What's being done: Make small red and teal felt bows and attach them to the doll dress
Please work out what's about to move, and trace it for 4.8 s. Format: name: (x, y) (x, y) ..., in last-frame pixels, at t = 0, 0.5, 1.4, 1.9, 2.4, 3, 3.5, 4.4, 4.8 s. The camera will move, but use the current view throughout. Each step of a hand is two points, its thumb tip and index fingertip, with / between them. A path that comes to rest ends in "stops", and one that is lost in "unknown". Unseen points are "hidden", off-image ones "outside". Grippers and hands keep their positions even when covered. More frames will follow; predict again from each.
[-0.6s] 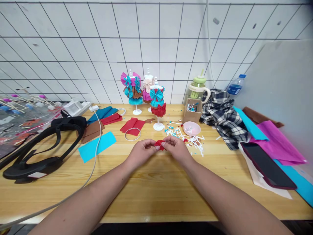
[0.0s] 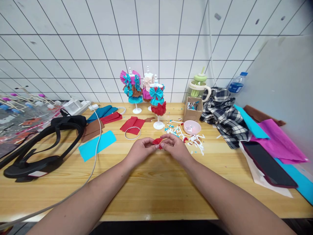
small red bow: (158, 142) (159, 149) (161, 147) (161, 143) (159, 147) (158, 143) (161, 146) (162, 150) (162, 150)
thin white tape roll: (133, 133) (133, 133) (133, 133) (133, 133) (133, 133) (133, 133) (133, 133) (140, 127) (154, 136)
left hand: (162, 146)/(160, 145) (156, 146)/(161, 146) (158, 145)/(158, 149) (162, 144)/(161, 142) (163, 151)/(160, 152) (159, 141)/(157, 145) (161, 144)/(160, 147) (143, 134)/(142, 134) (160, 147)/(162, 149)
right hand: (160, 145)/(161, 139) (159, 143)/(161, 146) (158, 151)/(158, 141) (161, 143)/(162, 138) (161, 145)/(161, 139) (158, 147)/(160, 141) (161, 142)/(162, 143) (166, 142)/(164, 136) (162, 144)/(161, 135)

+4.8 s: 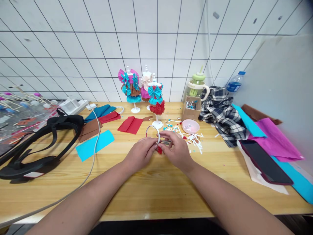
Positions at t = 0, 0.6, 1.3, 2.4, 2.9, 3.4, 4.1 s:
thin white tape roll: (153, 135) (152, 137) (154, 140) (133, 134) stops
right hand: (161, 144)/(159, 134) (162, 144)/(160, 143) (163, 142)/(162, 144) (161, 144)/(162, 146) (164, 141)/(161, 138) (162, 144)/(160, 145) (160, 145)/(157, 145)

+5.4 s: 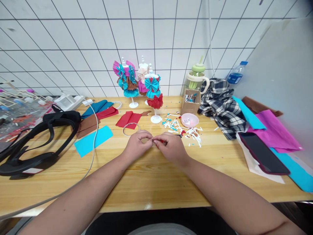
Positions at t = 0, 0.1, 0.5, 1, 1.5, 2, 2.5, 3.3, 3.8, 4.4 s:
right hand: (156, 141)/(152, 141) (156, 141)/(153, 140) (157, 139)/(154, 139) (158, 140)/(154, 136) (157, 140)/(153, 137) (158, 140)/(155, 138) (159, 140)/(157, 140) (173, 127)/(169, 124) (169, 128)/(165, 127) (158, 139)/(156, 136)

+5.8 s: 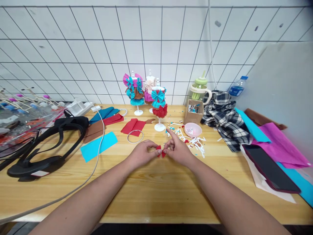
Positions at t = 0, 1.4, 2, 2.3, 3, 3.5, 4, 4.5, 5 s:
small red bow: (161, 151) (159, 145) (158, 145) (158, 145) (161, 147) (160, 147) (159, 144) (160, 143) (164, 137)
left hand: (162, 151)/(161, 150) (161, 147)/(159, 149) (160, 147)/(157, 149) (159, 147)/(156, 149) (161, 147)/(160, 150) (160, 144)/(160, 147) (161, 145)/(159, 148) (161, 147)/(161, 147) (155, 139)/(155, 135)
right hand: (165, 151)/(167, 130) (164, 146)/(160, 146) (163, 147)/(159, 147) (163, 146)/(163, 141) (162, 147)/(162, 138) (166, 147)/(164, 145) (161, 147)/(163, 148) (163, 144)/(163, 146) (165, 140)/(165, 140)

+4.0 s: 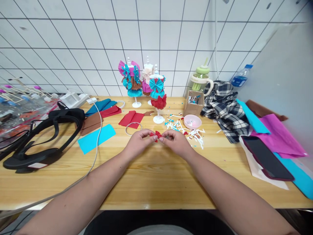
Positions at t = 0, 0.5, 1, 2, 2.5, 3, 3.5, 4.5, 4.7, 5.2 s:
small red bow: (156, 135) (158, 135) (162, 131) (158, 102) (162, 105) (161, 106) (160, 104) hidden hidden hidden
mini mannequin in red dress with teal bow: (157, 97) (157, 97) (157, 97) (151, 102) (154, 104) (155, 103) (154, 102) (150, 101) (152, 102) (154, 103)
left hand: (159, 137)/(157, 140) (160, 139)/(159, 139) (153, 130)/(153, 127) (153, 127)/(155, 131) (155, 128)/(157, 128) (155, 128)/(158, 127) (155, 127)/(157, 127) (153, 126)/(157, 126) (154, 126)/(158, 127) (156, 127)/(157, 131)
right hand: (159, 139)/(161, 140) (161, 136)/(161, 138) (163, 132)/(163, 132) (157, 104)/(160, 104) (161, 106)/(169, 108) (160, 107)/(167, 110) (161, 105)/(167, 108) (166, 107)/(160, 104) (165, 109)/(158, 105) (165, 109)/(158, 106)

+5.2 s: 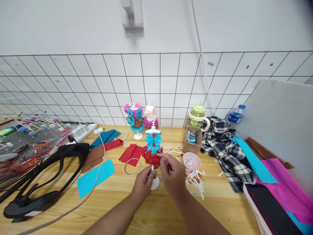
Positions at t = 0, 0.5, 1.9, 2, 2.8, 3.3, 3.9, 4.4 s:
mini mannequin in red dress with teal bow: (154, 149) (154, 139) (159, 140) (158, 140) (164, 147) (164, 147) (160, 142) (162, 146)
left hand: (155, 171)/(157, 174) (152, 156)/(153, 158) (156, 157)/(156, 159) (156, 157)/(156, 157) (155, 159)/(156, 160) (156, 159)/(155, 161) (155, 158)/(156, 158) (157, 160)/(154, 162)
right hand: (163, 160)/(157, 156) (171, 186)/(166, 184) (174, 181)/(168, 181) stops

